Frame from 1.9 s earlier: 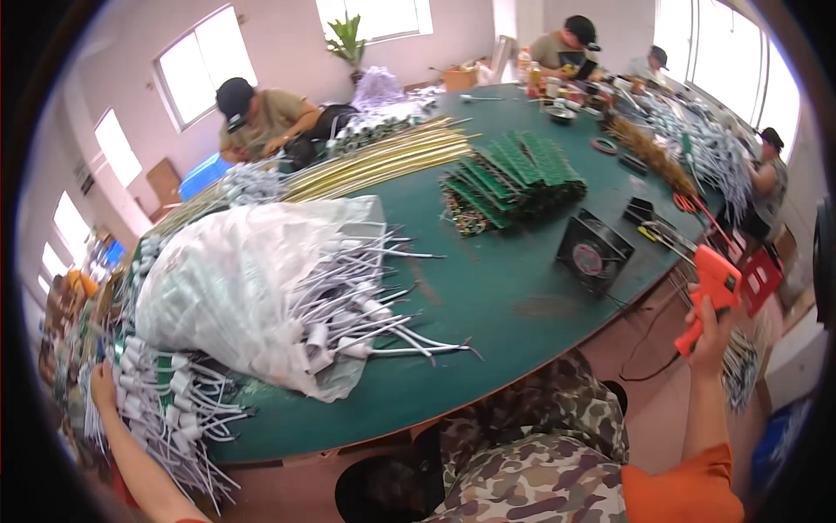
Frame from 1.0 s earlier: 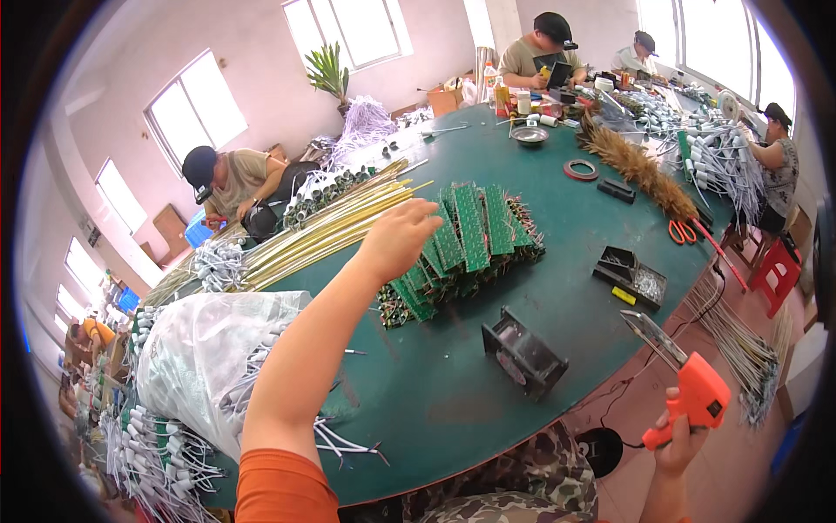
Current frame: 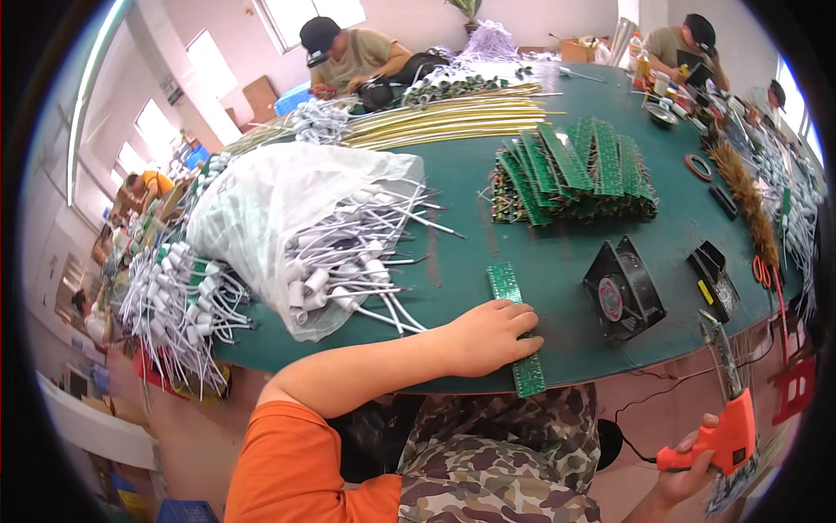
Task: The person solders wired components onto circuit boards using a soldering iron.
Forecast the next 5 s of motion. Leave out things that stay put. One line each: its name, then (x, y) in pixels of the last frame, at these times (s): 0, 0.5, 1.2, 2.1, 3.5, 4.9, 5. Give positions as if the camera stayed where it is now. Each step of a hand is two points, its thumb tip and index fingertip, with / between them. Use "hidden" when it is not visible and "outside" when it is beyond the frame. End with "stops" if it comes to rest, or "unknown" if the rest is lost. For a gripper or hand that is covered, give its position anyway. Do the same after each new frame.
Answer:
orange soldering gun: (731, 429) (703, 428) (686, 427) (670, 426) (585, 319) (575, 318) (574, 318)
white end cap with wire: hidden hidden (323, 277) (425, 313) (472, 269) stops
left hand: (514, 347)/(542, 337) (360, 287)/(364, 281) (366, 293)/(341, 287) (423, 326)/(439, 301) (478, 283)/(484, 273) stops
right hand: (710, 451)/(717, 420) (680, 455)/(688, 420) (663, 457)/(670, 422) (646, 458)/(655, 422) (570, 357)/(576, 326) (564, 348)/(568, 322) (561, 350)/(568, 321)

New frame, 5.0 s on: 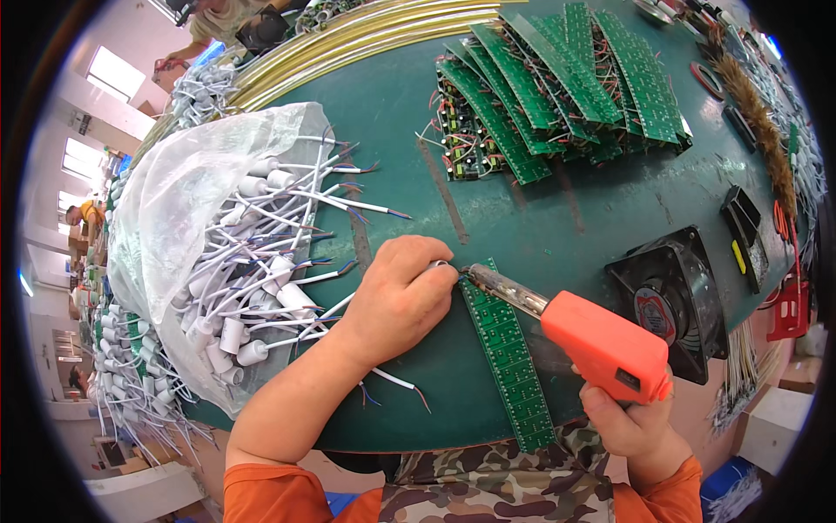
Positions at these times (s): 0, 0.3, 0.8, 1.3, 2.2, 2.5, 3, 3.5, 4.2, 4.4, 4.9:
orange soldering gun: (597, 344) (594, 347) (606, 345) (611, 347) (607, 349) (602, 351) (598, 352) (597, 355) (638, 361) (642, 369) (666, 389)
white end cap with wire: (436, 265) (436, 265) (435, 265) (434, 266) (433, 265) (433, 266) (434, 268) (435, 269) (436, 268) (442, 278) (453, 267)
left hand: (440, 285)/(448, 276) (440, 285)/(449, 274) (439, 286)/(448, 275) (441, 288)/(448, 280) (440, 288)/(448, 280) (440, 288)/(449, 279) (439, 292)/(450, 282) (440, 291)/(452, 281) (438, 290)/(450, 281) (437, 292)/(446, 273) (424, 274)/(445, 242)
right hand: (580, 397)/(588, 348) (574, 403)/(587, 346) (578, 406)/(591, 354) (578, 408)/(594, 361) (581, 409)/(594, 361) (578, 405)/(590, 354) (575, 407)/(593, 345) (574, 408)/(592, 346) (606, 420)/(623, 365) (609, 425)/(627, 371) (635, 439)/(649, 389)

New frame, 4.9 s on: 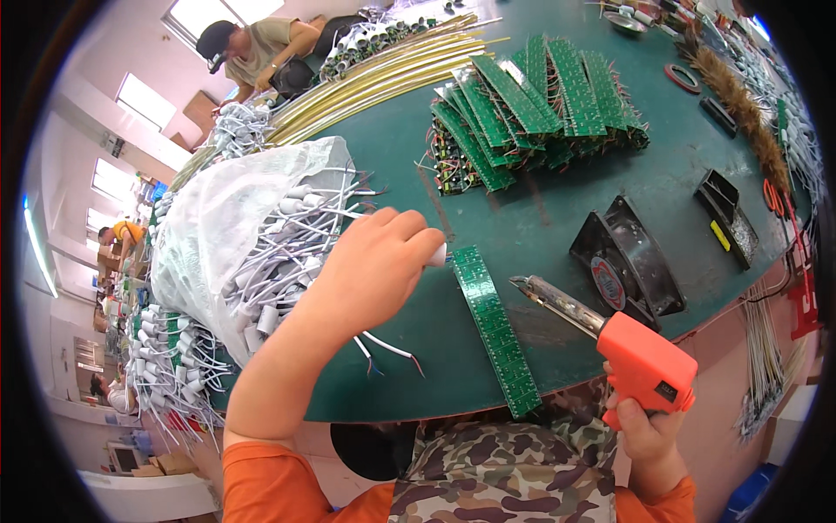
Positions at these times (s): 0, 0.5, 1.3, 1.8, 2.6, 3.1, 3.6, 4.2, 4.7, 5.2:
orange soldering gun: (641, 360) (662, 400) (799, 369) (758, 419) (765, 424) (763, 434) (723, 445) hidden hidden hidden
white end cap with wire: (435, 255) (456, 234) (440, 231) stops
black square fan: (624, 263) (624, 263) (624, 263) (624, 263) (644, 258) (640, 267) stops
left hand: (417, 264)/(431, 238) (456, 275)/(481, 248) (676, 447)/(713, 398) (648, 391)/(668, 331) (618, 293)/(683, 284) (609, 294)/(650, 313) (637, 487)/(671, 443) (568, 440)/(586, 351) outside (684, 497)/(736, 397)
right hand: (613, 409)/(626, 362) (631, 445)/(643, 402) (765, 460)/(787, 387) (739, 454)/(753, 406) (752, 451)/(761, 411) (749, 463)/(760, 421) (697, 513)/(724, 451) (614, 450)/(619, 446) unknown

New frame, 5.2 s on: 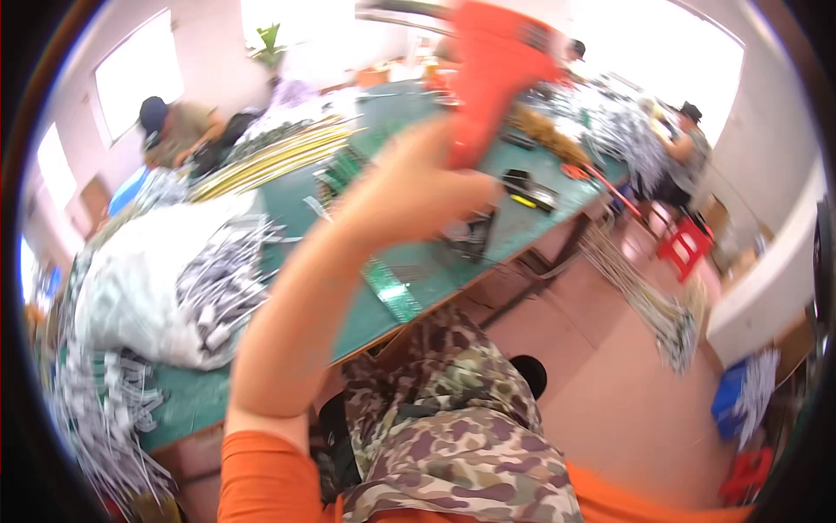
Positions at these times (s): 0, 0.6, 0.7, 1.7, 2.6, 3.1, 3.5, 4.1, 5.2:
orange soldering gun: (494, 63) (625, 293) (618, 274) (536, 231) (507, 230) (490, 235) (474, 243) (455, 249) (433, 268)
white end cap with wire: hidden hidden hidden hidden (200, 334) (321, 262) (335, 252) (330, 260) (334, 265)
left hand: (483, 192)/(475, 163) (581, 361)/(580, 328) (574, 352)/(571, 321) (545, 334)/(561, 327) (238, 341)/(215, 349) (325, 276)/(326, 251) (342, 257)/(340, 244) (339, 268)/(339, 257) (341, 273)/(342, 263)
right hand: (766, 80)/(770, 88) (605, 324)/(578, 294) (604, 300)/(578, 273) (534, 285)/(496, 251) (505, 270)/(474, 255) (481, 281)/(465, 257) (470, 283)/(453, 254) (451, 288)/(433, 267) (433, 300)/(423, 269)

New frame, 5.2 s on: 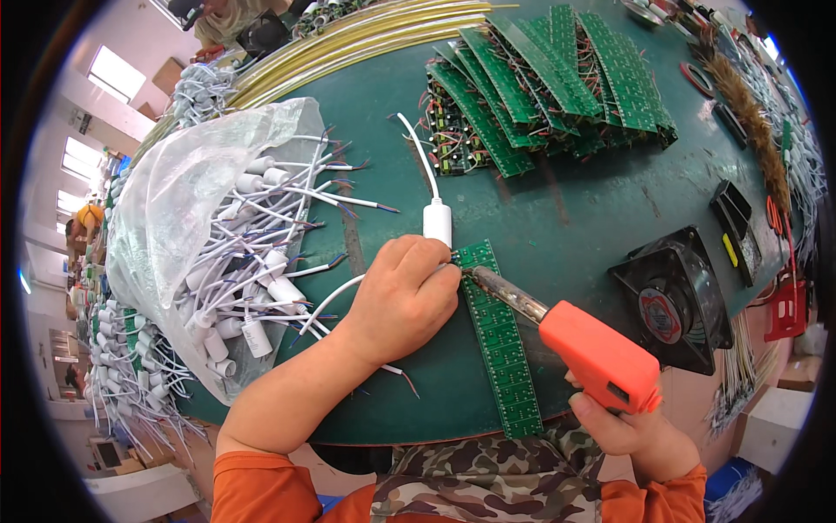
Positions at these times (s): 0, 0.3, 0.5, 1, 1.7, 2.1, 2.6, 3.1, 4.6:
orange soldering gun: (594, 353) (585, 360) (593, 358) (582, 363) (615, 356) (601, 359) (593, 361) (588, 363) (631, 379)
right hand: (569, 407)/(580, 348) (569, 402)/(581, 340) (572, 399)/(586, 335) (573, 404)/(580, 338) (584, 411)/(606, 341) (575, 409)/(595, 343) (574, 403)/(592, 339) (574, 397)/(587, 339) (599, 425)/(622, 369)

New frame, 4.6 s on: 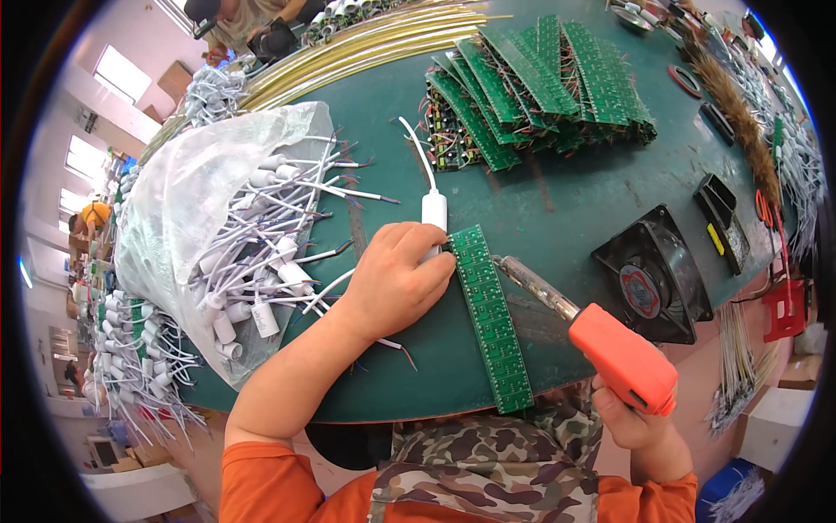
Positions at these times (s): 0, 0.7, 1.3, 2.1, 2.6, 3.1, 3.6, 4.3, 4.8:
orange soldering gun: (618, 356) (651, 362) (683, 336) (679, 360) (636, 379) (618, 348) (603, 346) (590, 351) (614, 348)
white end cap with wire: (430, 252) (431, 212) (432, 196) (433, 216) stops
white end cap with wire: hidden hidden hidden (288, 314) (437, 278) (438, 264) stops
left hand: (440, 273)/(449, 256) (440, 244)/(452, 232) (484, 248)/(481, 209) (285, 326)/(285, 305) (442, 297)/(454, 274) (452, 277)/(458, 267) stops
right hand: (590, 402)/(608, 345) (623, 403)/(631, 367) (662, 370)/(673, 326) (649, 396)/(663, 350) (601, 417)/(609, 397) (588, 393)/(598, 357) (576, 395)/(594, 340) (572, 388)/(587, 334) (586, 394)/(599, 345)

